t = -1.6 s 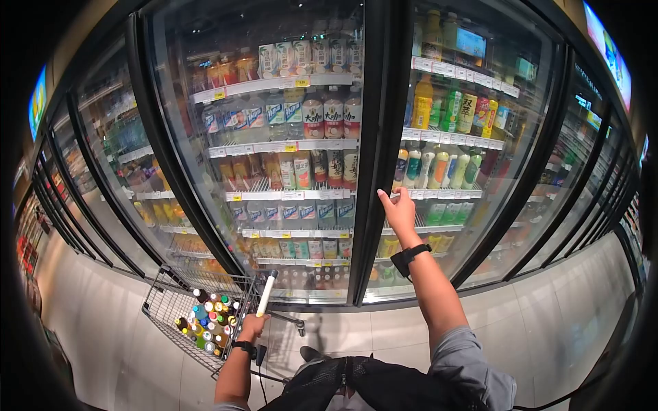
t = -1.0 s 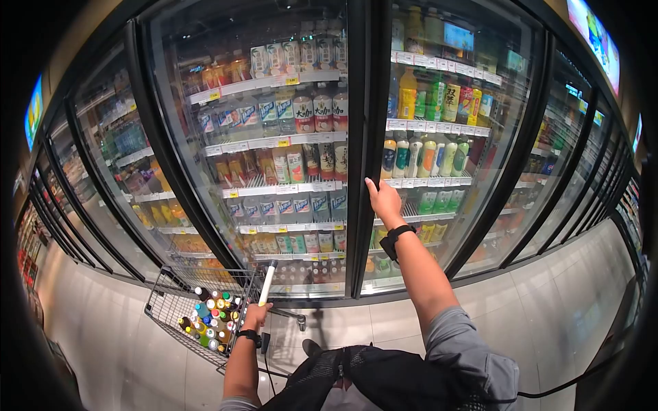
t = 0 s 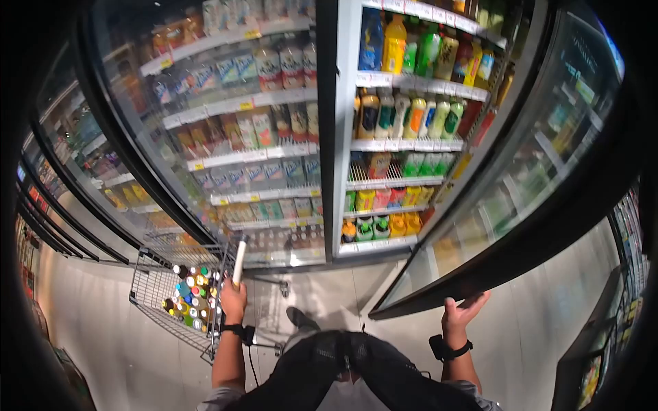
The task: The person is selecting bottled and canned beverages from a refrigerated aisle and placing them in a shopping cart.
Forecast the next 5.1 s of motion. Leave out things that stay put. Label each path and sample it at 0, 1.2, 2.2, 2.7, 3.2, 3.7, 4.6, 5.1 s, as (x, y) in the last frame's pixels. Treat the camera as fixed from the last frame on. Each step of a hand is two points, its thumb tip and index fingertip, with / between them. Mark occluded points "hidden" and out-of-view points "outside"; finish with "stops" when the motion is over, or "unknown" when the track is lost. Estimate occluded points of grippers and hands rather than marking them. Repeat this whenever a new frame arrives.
black-framed glass refrigerator door: (524, 195) (514, 223) (513, 230) (514, 221) (520, 202) (521, 203) (525, 205) (533, 225)
green tea bottle with green cap: (412, 164) (412, 164) (412, 164) (412, 164) (412, 164) (414, 158) (416, 171) (390, 243)
wire shopping cart with drinks: (185, 293) (198, 287) (213, 284) (222, 306) stops
left hand: (242, 280)/(230, 277) (269, 270)/(255, 269) (296, 259)/(277, 246) (361, 229)/(358, 213) (416, 160)/(411, 148) (429, 147)/(417, 141) (425, 166)/(425, 151) (407, 235)/(396, 219)
right hand: (450, 292)/(474, 274) (482, 304)/(513, 294) (513, 299)/(537, 305) (510, 292)/(533, 298) (507, 283)/(518, 286) (507, 292)/(513, 294) (515, 290)/(520, 291) (504, 305)/(531, 303)

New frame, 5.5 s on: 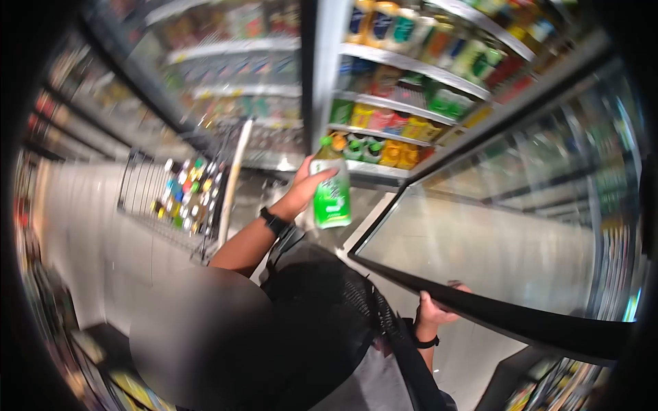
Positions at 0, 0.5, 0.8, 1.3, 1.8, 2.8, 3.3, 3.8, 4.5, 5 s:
black-framed glass refrigerator door: (509, 216) (344, 192) (262, 157) (281, 115) (276, 116) stops
green tea bottle with green cap: (330, 186) (251, 225) (221, 241) (200, 246) (196, 241) (203, 217) (212, 189) (201, 194) (205, 193) (200, 199)
left hand: (334, 168)/(329, 155) (213, 201)/(230, 203) (167, 228)/(195, 219) (150, 235)/(169, 224) (145, 226)/(166, 219) (144, 204)/(167, 194) (155, 180)/(181, 170) (149, 181)/(173, 171) (148, 179)/(173, 170) (142, 186)/(163, 177)
right hand: (419, 288)/(461, 285) (351, 194)/(356, 195) (315, 106)/(328, 103) (315, 78)/(334, 88) (206, 197)/(214, 168) (172, 215)/(178, 195) (182, 240)/(194, 201) (181, 247)/(187, 205) (177, 252)/(191, 211) (179, 263)/(191, 214)

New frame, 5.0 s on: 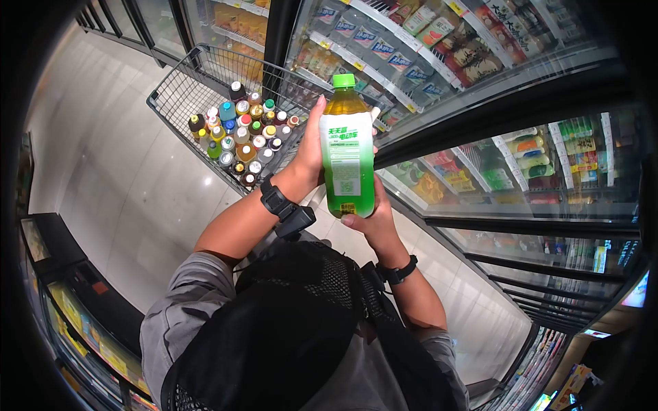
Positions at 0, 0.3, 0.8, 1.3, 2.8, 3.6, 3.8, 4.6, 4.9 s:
green tea bottle with green cap: (347, 149) (344, 150) (351, 145) (335, 148) (344, 250) (202, 83) (197, 74) (198, 92) (198, 94)
wire shopping cart with drinks: (241, 123) (241, 123) (241, 123) (241, 123) (241, 123) (241, 123) (241, 123) (247, 110) (241, 108)
left hand: (320, 95)/(368, 111) (314, 96)/(364, 113) (311, 94)/(366, 107) (293, 96)/(352, 106) (369, 214)/(369, 220) (211, 61)/(205, 60) (207, 58)/(200, 58) (205, 87)/(199, 83) (198, 85)/(192, 91)
right hand: (338, 216)/(357, 164) (336, 217)/(356, 165) (333, 209)/(387, 165) (333, 216)/(372, 176) (345, 294)/(361, 260) (292, 162)/(312, 152) (298, 156)/(318, 148) (304, 149)/(319, 146) (298, 158)/(312, 154)

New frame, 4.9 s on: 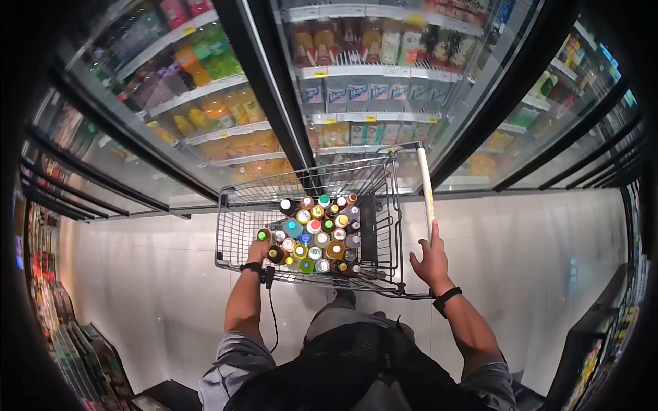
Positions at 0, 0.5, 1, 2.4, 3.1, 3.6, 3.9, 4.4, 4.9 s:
green tea bottle with green cap: (264, 240) (462, 298) stops
wire shopping cart with drinks: (314, 228) (309, 238) (311, 239) (361, 289) (405, 303) (431, 309) (444, 313) (459, 317) (461, 310)
left hand: (260, 235)/(258, 242) (344, 293)/(328, 288) (343, 315)/(326, 301) (369, 358)/(358, 356) (412, 376)/(401, 372) (429, 378)/(417, 372) (443, 374)/(432, 364) (430, 401)/(434, 383) (402, 392)/(409, 370)
right hand: (414, 251)/(421, 241) (415, 266)/(421, 256) (427, 290)/(424, 280) (448, 376)/(452, 368) (472, 389)/(478, 383) (474, 398)/(482, 392) (472, 402)/(479, 396) (468, 405)/(474, 403) (425, 385)/(427, 386)

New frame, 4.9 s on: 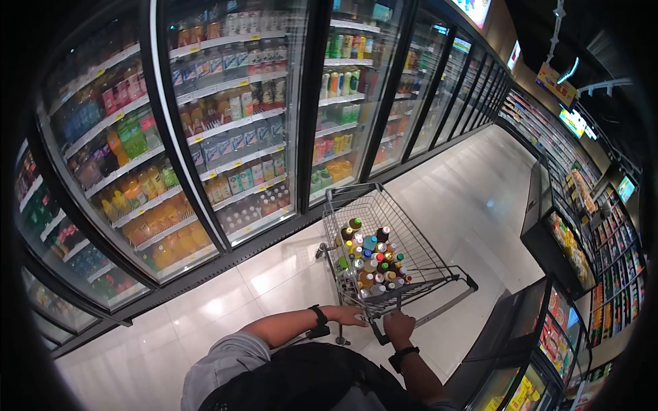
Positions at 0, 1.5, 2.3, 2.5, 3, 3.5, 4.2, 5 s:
wire shopping cart with drinks: (378, 257) (337, 241) (352, 223) (362, 215) (393, 196) (420, 180) (425, 156) (433, 141)
left hand: (368, 324)/(363, 311) (289, 280)/(289, 274) (311, 261)/(309, 259) (323, 253)/(320, 250) (351, 224)/(347, 222) (384, 203)/(382, 202) (398, 168)/(396, 167) (413, 150)/(411, 150)
right hand: (388, 313)/(392, 315) (362, 319)/(369, 313) (383, 298)/(386, 291) (391, 287)/(393, 282) (412, 257)/(414, 256) (438, 232)/(437, 233) (441, 200)/(441, 201) (449, 180)/(449, 182)

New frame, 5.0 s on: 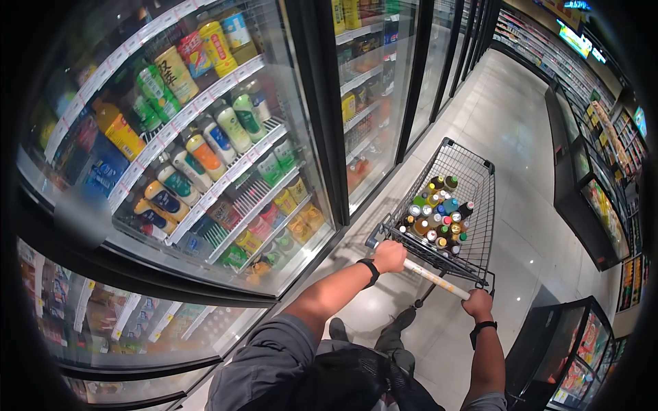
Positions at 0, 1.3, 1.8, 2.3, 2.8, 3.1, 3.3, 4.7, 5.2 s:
wire shopping cart with drinks: (440, 214) (497, 158) (491, 129) (487, 111) (495, 101) (503, 96) (507, 92) (496, 66) (501, 63)
left hand: (398, 262)/(395, 259) (467, 186)/(463, 184) (469, 148)/(466, 147) (469, 125)/(467, 125) (483, 117)/(480, 116) (492, 111)/(489, 110) (494, 106)/(492, 105) (487, 72)/(485, 72) (493, 68)/(491, 69)
right hand: (466, 299)/(468, 296) (518, 216)/(517, 215) (515, 182)/(515, 182) (512, 159)/(513, 160) (521, 144)/(521, 145) (527, 136)/(527, 136) (529, 128)/(528, 129) (516, 94)/(516, 95) (520, 88)/(520, 89)

